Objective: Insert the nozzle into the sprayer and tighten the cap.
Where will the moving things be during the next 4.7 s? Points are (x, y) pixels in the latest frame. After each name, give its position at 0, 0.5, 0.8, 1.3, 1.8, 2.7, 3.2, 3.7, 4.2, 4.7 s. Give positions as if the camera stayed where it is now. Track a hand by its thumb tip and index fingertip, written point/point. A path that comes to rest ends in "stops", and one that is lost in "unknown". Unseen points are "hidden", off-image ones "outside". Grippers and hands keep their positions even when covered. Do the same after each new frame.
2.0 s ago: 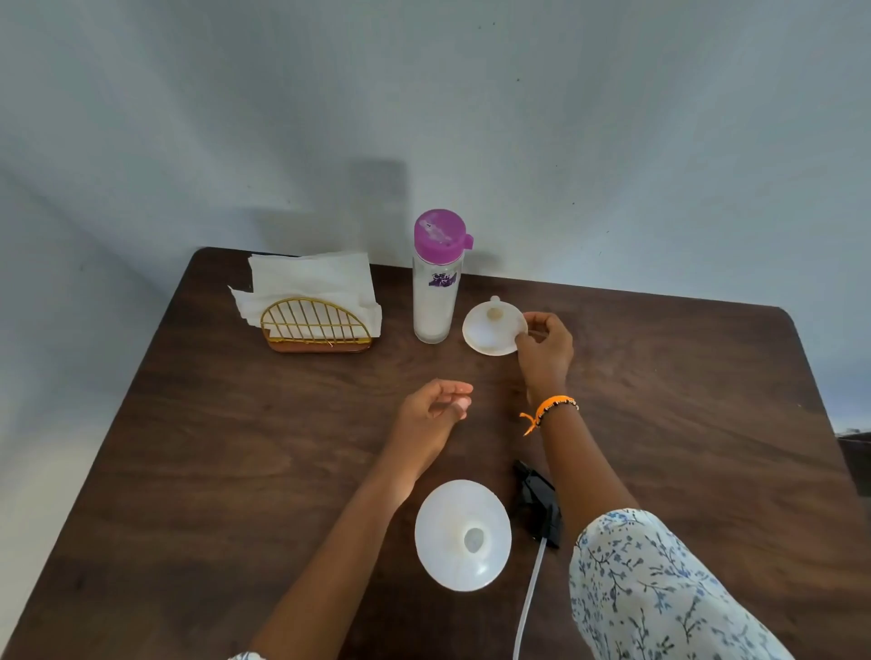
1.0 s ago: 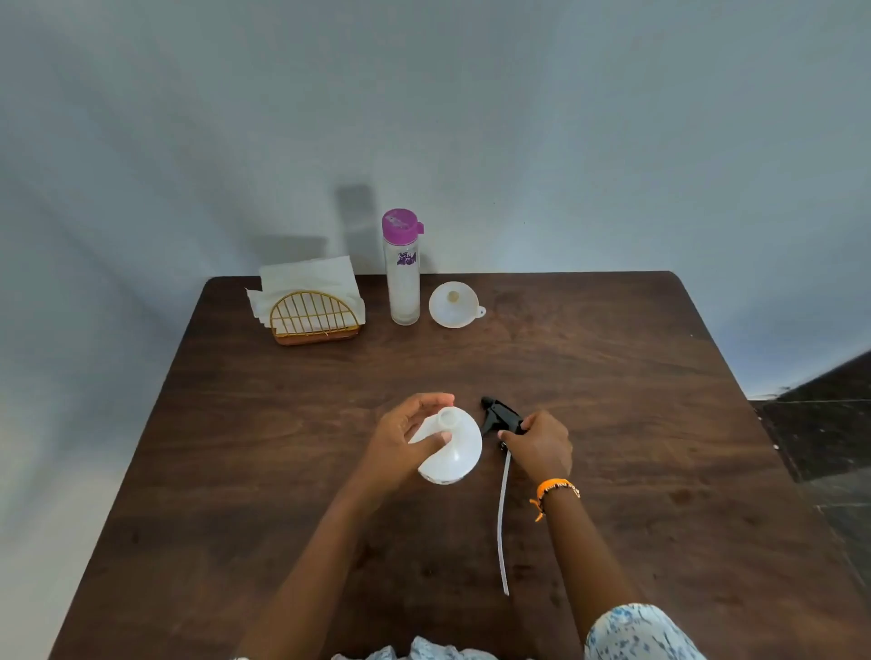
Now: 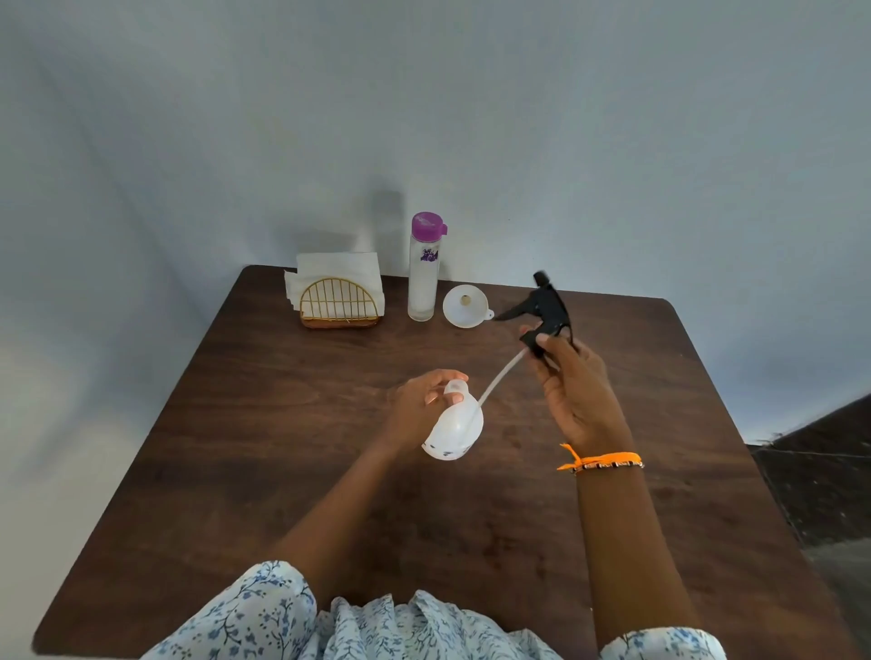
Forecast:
black trigger nozzle with tube: (543, 313) (564, 249) (524, 278) (459, 354) (451, 362) (459, 367) (462, 365) (456, 371) (461, 348) (454, 368)
left hand: (465, 392)/(463, 380) (463, 390)/(464, 378) (467, 391)/(461, 379) (463, 393)/(460, 380) (451, 399)/(450, 381) (459, 404)/(452, 378) (449, 400)/(451, 388) (444, 405)/(452, 391) (451, 405)/(448, 389) (452, 407)/(442, 385)
right hand: (537, 337)/(532, 327) (544, 286)/(552, 266) (511, 316)/(516, 297) (456, 383)/(458, 372) (450, 388)/(450, 377) (462, 402)/(446, 377) (438, 397)/(456, 383) (445, 404)/(447, 388) (447, 379)/(455, 364) (452, 395)/(456, 384)

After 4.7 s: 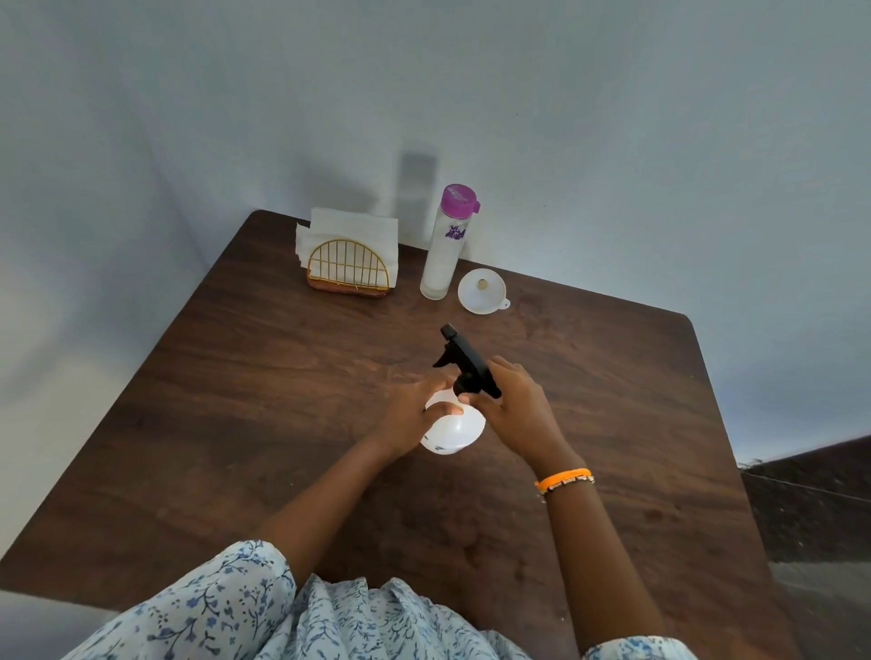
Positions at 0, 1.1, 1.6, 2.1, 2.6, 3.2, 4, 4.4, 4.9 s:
right hand: (460, 390)/(466, 378) (460, 393)/(459, 380) (439, 379)/(471, 389) (437, 381)/(459, 378) (449, 388)/(468, 382) (447, 396)/(462, 381) (458, 390)/(467, 372) (440, 383)/(469, 379) (444, 383)/(472, 375)

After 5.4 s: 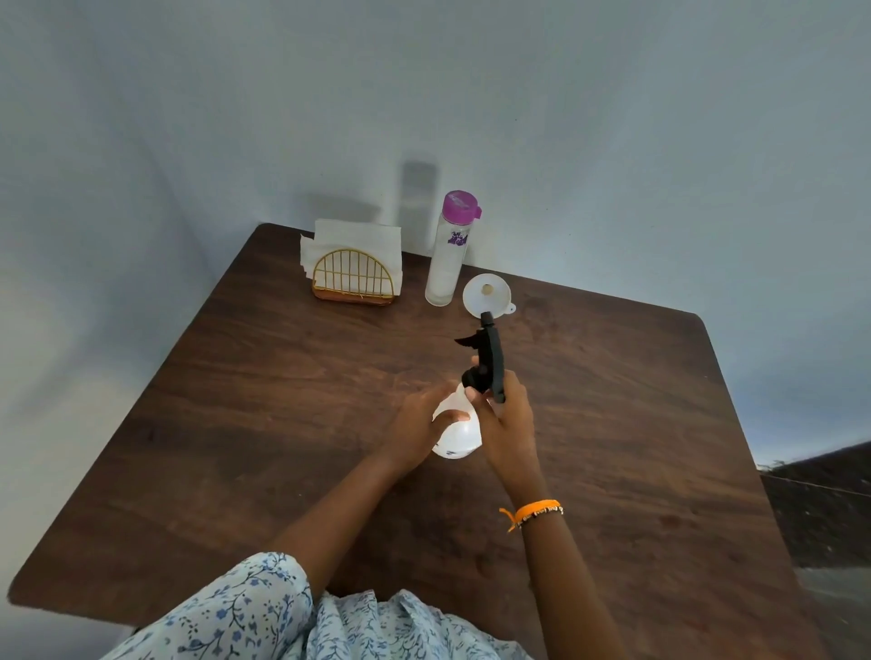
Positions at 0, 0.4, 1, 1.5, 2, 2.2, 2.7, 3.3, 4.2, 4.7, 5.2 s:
white plastic spray bottle: (457, 427) (460, 429) (461, 429) (458, 430) (466, 429) (464, 430) (456, 430) (454, 430) (461, 434) (479, 429) (483, 480)
black trigger nozzle with tube: (487, 358) (497, 361) (460, 366) (480, 349) (483, 352) (478, 363) (482, 368) (483, 365) (502, 373) (530, 365) (501, 374)
left hand: (460, 408)/(456, 381) (466, 407)/(456, 383) (460, 409)/(455, 383) (470, 405)/(456, 364) (461, 409)/(458, 369) (459, 408)/(463, 368) (453, 408)/(451, 375) (453, 402)/(456, 376) (465, 419)/(471, 389) (493, 451)/(478, 381) (498, 510)/(469, 445)
right hand: (465, 390)/(471, 371) (460, 379)/(474, 371) (462, 395)/(465, 379) (459, 358)/(477, 370) (450, 365)/(472, 359) (457, 417)/(466, 371) (453, 384)/(478, 384) (459, 380)/(475, 380) (479, 402)/(481, 391) (499, 381)/(497, 382) (466, 381)/(482, 381)

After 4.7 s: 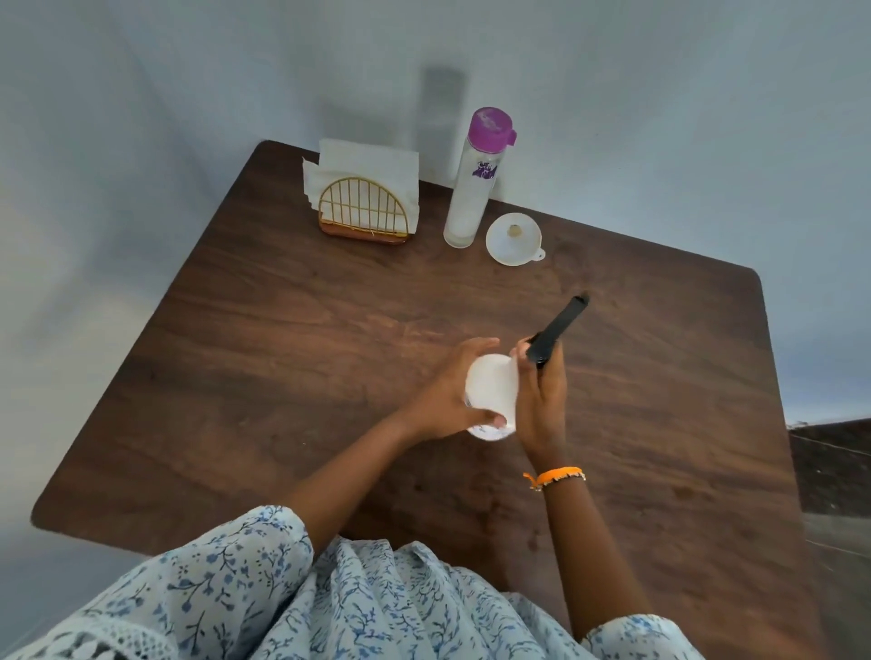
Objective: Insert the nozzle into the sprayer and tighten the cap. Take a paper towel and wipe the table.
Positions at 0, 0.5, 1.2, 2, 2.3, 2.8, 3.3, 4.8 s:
white plastic spray bottle: (491, 395) (492, 445) (503, 457) (532, 476) (566, 420) (608, 250) (584, 234) (584, 234)
black trigger nozzle with tube: (555, 331) (521, 337) (544, 358) (597, 372) (616, 318) (650, 185) (619, 169) (622, 172)
left hand: (504, 418)/(495, 341) (505, 482)/(480, 409) (461, 391)/(453, 413) (493, 405)/(486, 412) (497, 390)/(499, 400) (514, 334)/(528, 340) (498, 312)/(512, 317) (317, 162)/(324, 154)
right hand: (518, 346)/(516, 345) (481, 343)/(499, 341) (515, 350)/(509, 371) (558, 365)/(555, 373) (589, 312)/(582, 307) (622, 199)/(630, 179) (604, 192)/(619, 185) (342, 161)/(341, 164)

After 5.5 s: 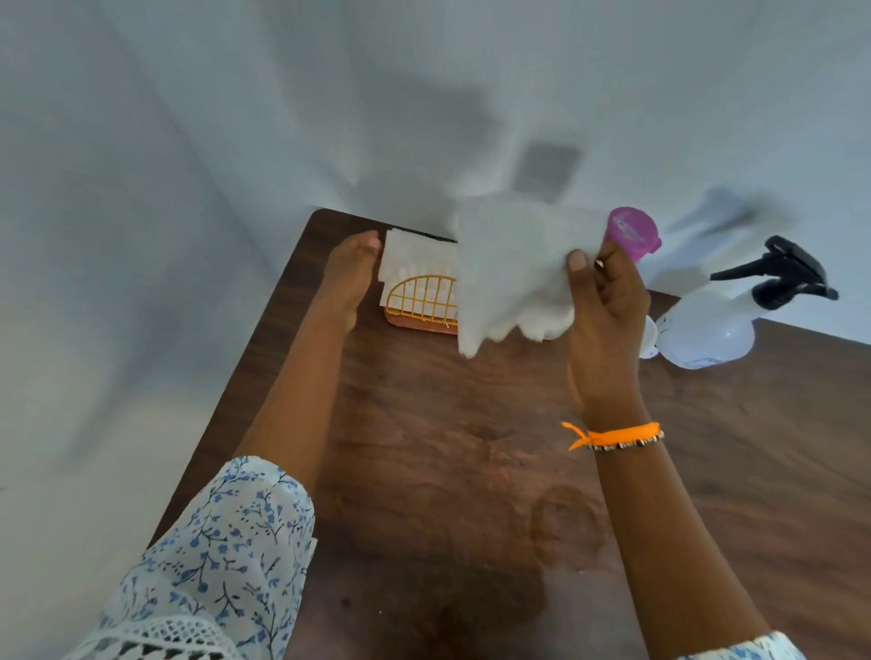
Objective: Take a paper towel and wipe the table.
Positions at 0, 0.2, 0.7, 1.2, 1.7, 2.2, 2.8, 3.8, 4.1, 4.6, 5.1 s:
white paper towel: (520, 269) (590, 375) (653, 447) (667, 457) (553, 456) (737, 439) (580, 418) (779, 557) (605, 572) (652, 627) outside
left hand: (381, 246)/(386, 238) (354, 260)/(352, 249) (539, 453)/(542, 428) (556, 462)/(558, 437) (492, 439)/(506, 429) (568, 469)/(598, 469) (530, 464)/(554, 461) (552, 522)/(575, 531) (529, 545)/(555, 557) (507, 591)/(531, 605) outside
right hand: (573, 253)/(564, 248) (645, 356)/(644, 330) (654, 449)/(667, 447) (617, 443)/(664, 422) (523, 495)/(520, 441) (692, 420)/(732, 407) (550, 453)/(546, 406) (719, 540)/(754, 515) (547, 568)/(583, 525) outside/(619, 601) outside

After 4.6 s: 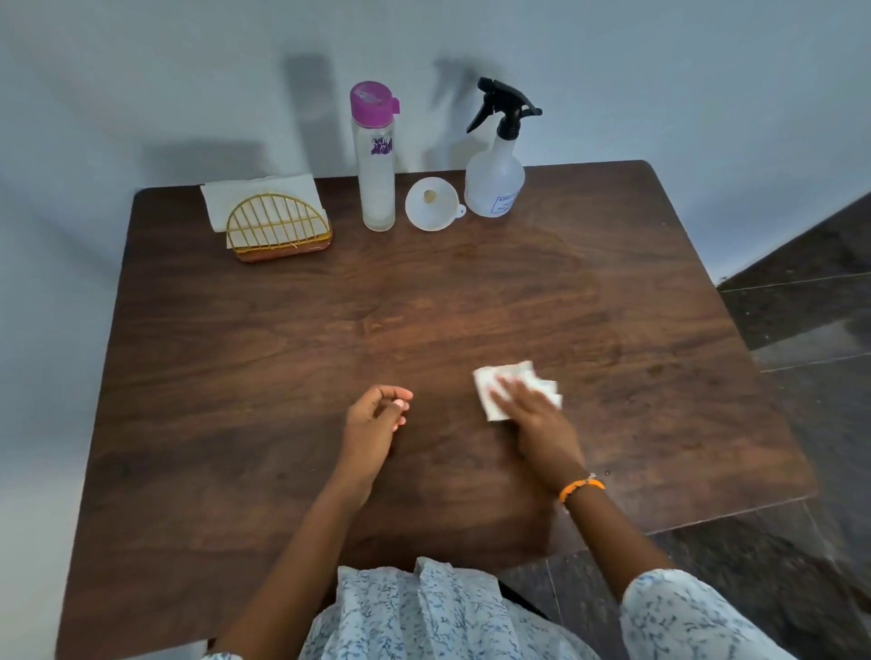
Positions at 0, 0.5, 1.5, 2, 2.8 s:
white paper towel: (514, 389) (585, 401) (851, 439) (858, 357) (697, 322)
left hand: (397, 402)/(411, 397) (529, 444)/(545, 429) (837, 445)/(843, 419) (858, 353)/(866, 347) (696, 309)/(694, 311)
right hand: (528, 422)/(491, 387) (591, 423)/(580, 390) (855, 440)/(863, 418) (851, 358)/(856, 346) (703, 325)/(696, 316)

